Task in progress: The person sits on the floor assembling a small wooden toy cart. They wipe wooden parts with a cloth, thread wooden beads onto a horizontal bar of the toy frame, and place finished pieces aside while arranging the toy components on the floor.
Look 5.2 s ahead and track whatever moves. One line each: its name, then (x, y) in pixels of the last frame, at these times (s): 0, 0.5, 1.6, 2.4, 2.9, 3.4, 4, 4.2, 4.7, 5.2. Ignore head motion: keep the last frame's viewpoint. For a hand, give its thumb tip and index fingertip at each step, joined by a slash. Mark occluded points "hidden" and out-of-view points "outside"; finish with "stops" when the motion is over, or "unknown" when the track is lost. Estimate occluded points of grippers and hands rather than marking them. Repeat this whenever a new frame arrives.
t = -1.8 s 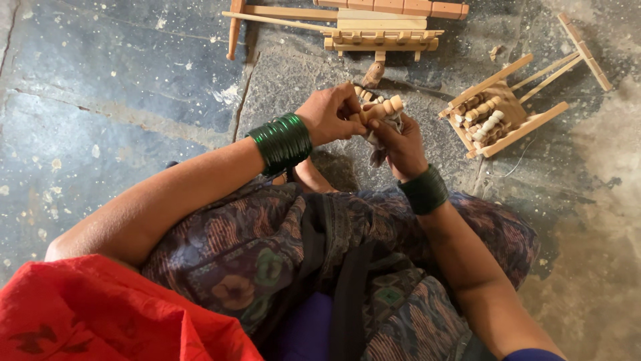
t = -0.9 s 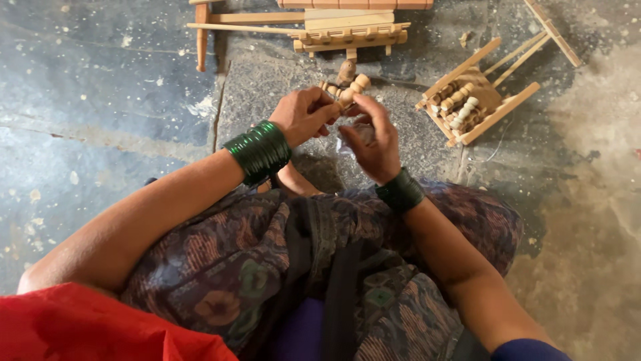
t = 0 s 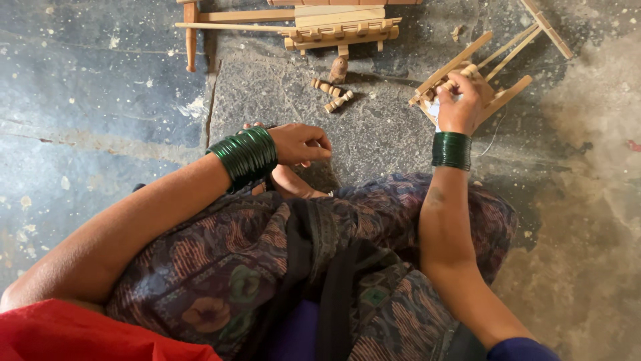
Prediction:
turned wooden spindle: (460, 78) (447, 87) stops
turned wooden spindle: (325, 87) (325, 87) (323, 85) (355, 103) (326, 98) (319, 106) (311, 99) (310, 110) (300, 94) (317, 95)
small white cloth: (435, 109) (427, 112) hidden (377, 127) (354, 129) (346, 135) (321, 94) (330, 94) (335, 112) (325, 104)
left hand: (327, 154)/(326, 150) (324, 155)/(323, 149) (318, 159)/(316, 152) (322, 156)/(320, 146) (323, 131)/(339, 65) (332, 134)/(337, 63) (330, 113)/(319, 69) (330, 122)/(325, 76) (332, 123)/(312, 61) (344, 132)/(328, 56)
right hand: (438, 89)/(449, 75) (432, 97)/(442, 83) (345, 111)/(328, 98) (361, 112)/(363, 104) (349, 100)/(335, 103) (341, 101)/(331, 91) (342, 95)/(328, 92) (340, 92)/(331, 88) (341, 100)/(335, 99) (348, 87)/(339, 87)

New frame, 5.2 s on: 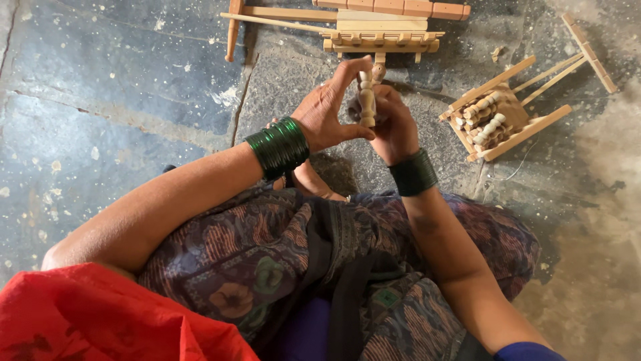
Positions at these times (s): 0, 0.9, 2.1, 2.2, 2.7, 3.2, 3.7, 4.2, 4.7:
turned wooden spindle: (367, 98) (360, 108) (356, 109) (355, 112) (357, 108) (362, 116) (354, 106) (359, 115) (355, 110)
small white cloth: (357, 108) (380, 113) (369, 133) (369, 128) (381, 106) (383, 104) (374, 110) (380, 106) (376, 112)
left hand: (372, 139)/(367, 62) (366, 144)/(361, 76) (357, 147)/(368, 77) (351, 142)/(370, 79) (363, 144)/(362, 74) (367, 150)/(362, 84) (365, 144)/(355, 82) (366, 147)/(358, 86) (363, 145)/(352, 85)
right hand: (382, 95)/(373, 93) (375, 101)/(375, 96) (354, 126)/(350, 115) (353, 130)/(352, 120) (380, 100)/(377, 92) (374, 102)/(371, 97) (371, 107)/(367, 104) (371, 103)/(368, 100) (368, 107)/(366, 108)

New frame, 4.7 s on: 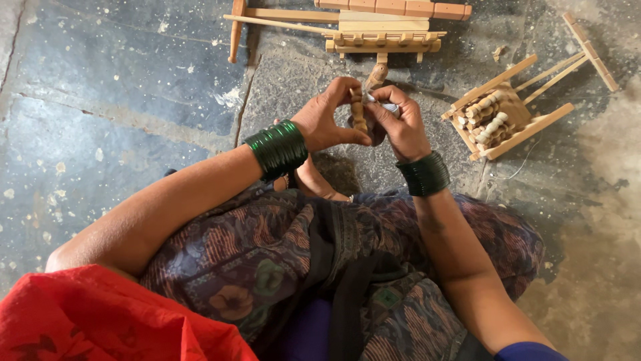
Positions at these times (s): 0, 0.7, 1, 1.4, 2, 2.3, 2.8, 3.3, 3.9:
turned wooden spindle: (358, 110) (340, 108) (365, 100) (488, 115) (488, 115) (487, 114) (492, 112) hidden hidden
small white cloth: (379, 112) (364, 141) (377, 131) (498, 120) (490, 120) (489, 119) (494, 119) (474, 79) (386, 107)
left hand: (366, 144)/(355, 86) (347, 141)/(339, 89) (347, 137)/(337, 86) (345, 161)/(349, 146) (332, 172)/(340, 156) (328, 176)/(337, 160) (323, 182)/(334, 164) (307, 190)/(318, 178) (348, 206)/(355, 198)
right hand: (370, 107)/(368, 108) (353, 140)/(337, 124) (362, 134)/(356, 122) (485, 119)/(479, 112) (484, 118)/(480, 109) (483, 117)/(480, 105) (485, 117)/(486, 98) (461, 74)/(462, 61) (374, 109)/(387, 87)

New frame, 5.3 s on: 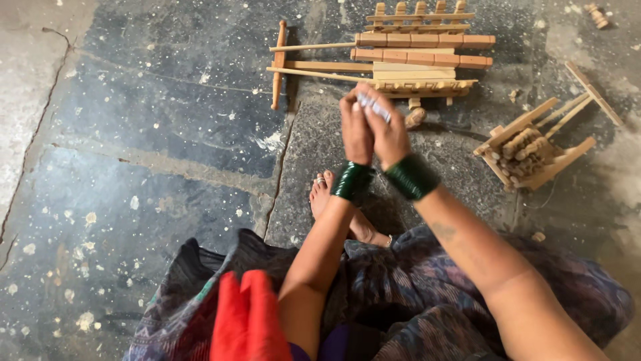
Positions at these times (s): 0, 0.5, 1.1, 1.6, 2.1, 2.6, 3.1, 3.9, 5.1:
turned wooden spindle: hidden hidden hidden hidden (392, 133) (375, 106) (396, 108) (390, 105) (366, 104)
small white cloth: (373, 106) (392, 120) (378, 140) (392, 124) (407, 117) (389, 120) (402, 118) (395, 132) (395, 128)
left hand: (359, 102)/(364, 92) (369, 105)/(394, 108) (364, 121)/(381, 112) (375, 110)/(392, 114) (379, 112)/(394, 112) (356, 103)/(371, 94) (383, 105)/(393, 93) (367, 103)/(387, 91) (358, 94)/(352, 87)
right hand: (370, 107)/(361, 85) (392, 110)/(387, 100) (368, 126)/(366, 124) (382, 110)/(380, 102) (412, 93)/(406, 86) (374, 118)/(378, 96) (408, 98)/(392, 95) (381, 113)/(378, 107) (382, 113)/(380, 102)

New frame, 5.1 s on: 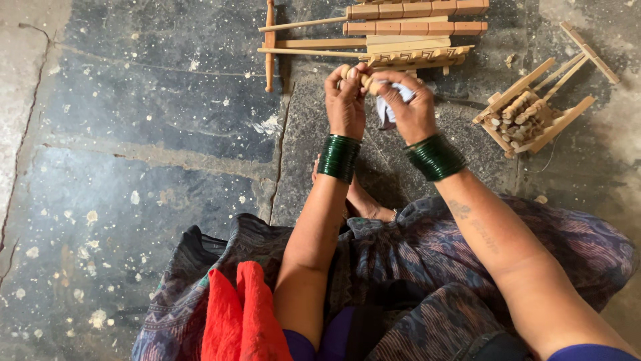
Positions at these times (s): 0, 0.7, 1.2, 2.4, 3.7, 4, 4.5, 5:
turned wooden spindle: (362, 80) (375, 71) (393, 75) (390, 70) (397, 70) (401, 77) (401, 67) (408, 73)
small white cloth: (393, 102) (395, 103) (415, 92) (408, 98) (410, 88) (413, 90) (421, 87) (423, 86)
left hand: (352, 71)/(346, 64) (369, 72)/(364, 55) (380, 76)/(377, 67) (380, 76)/(377, 53) (387, 76)/(393, 58) (394, 80)/(391, 70) (379, 72)/(397, 79) (399, 84)/(399, 69)
right hand: (379, 87)/(375, 76) (393, 78)/(385, 73) (405, 75)/(406, 60) (418, 60)/(402, 60) (394, 86)/(401, 51) (401, 77)/(401, 58) (411, 72)/(412, 56) (413, 69)/(411, 58)

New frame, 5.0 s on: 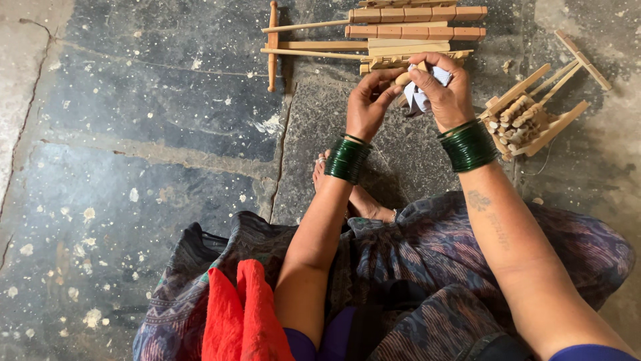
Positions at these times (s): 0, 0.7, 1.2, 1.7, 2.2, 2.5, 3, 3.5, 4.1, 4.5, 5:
turned wooden spindle: (409, 75) (400, 86) (397, 95) (436, 90) (551, 92) (538, 99) (529, 107) (530, 113) (530, 121) stops
small white cloth: (424, 88) (423, 93) (419, 102) (458, 101) (542, 116) (535, 113) (522, 119) (533, 96) (409, 104) (426, 119) (427, 124)
thick brown wooden peg: hidden hidden hidden (403, 95) (403, 95) (403, 95) (403, 95) (403, 95) (402, 102) (398, 122) (401, 129)
left hand: (400, 86)/(400, 72) (380, 80)/(394, 89) (389, 97)/(388, 89) (402, 145)/(397, 134) (389, 159)/(389, 152) (382, 164)/(384, 158) (383, 166)/(387, 160) (385, 165)/(389, 160) (386, 166)/(390, 161) (377, 135)/(376, 131) (400, 133)/(394, 121)
right hand: (415, 71)/(413, 61) (414, 82)/(405, 64) (401, 93)/(400, 83) (438, 93)/(436, 86) (541, 90)/(555, 83) (529, 97)/(542, 89) (512, 112)/(524, 103) (516, 88)/(537, 71) (400, 104)/(401, 80) (400, 115)/(402, 110) (412, 96)/(407, 113)

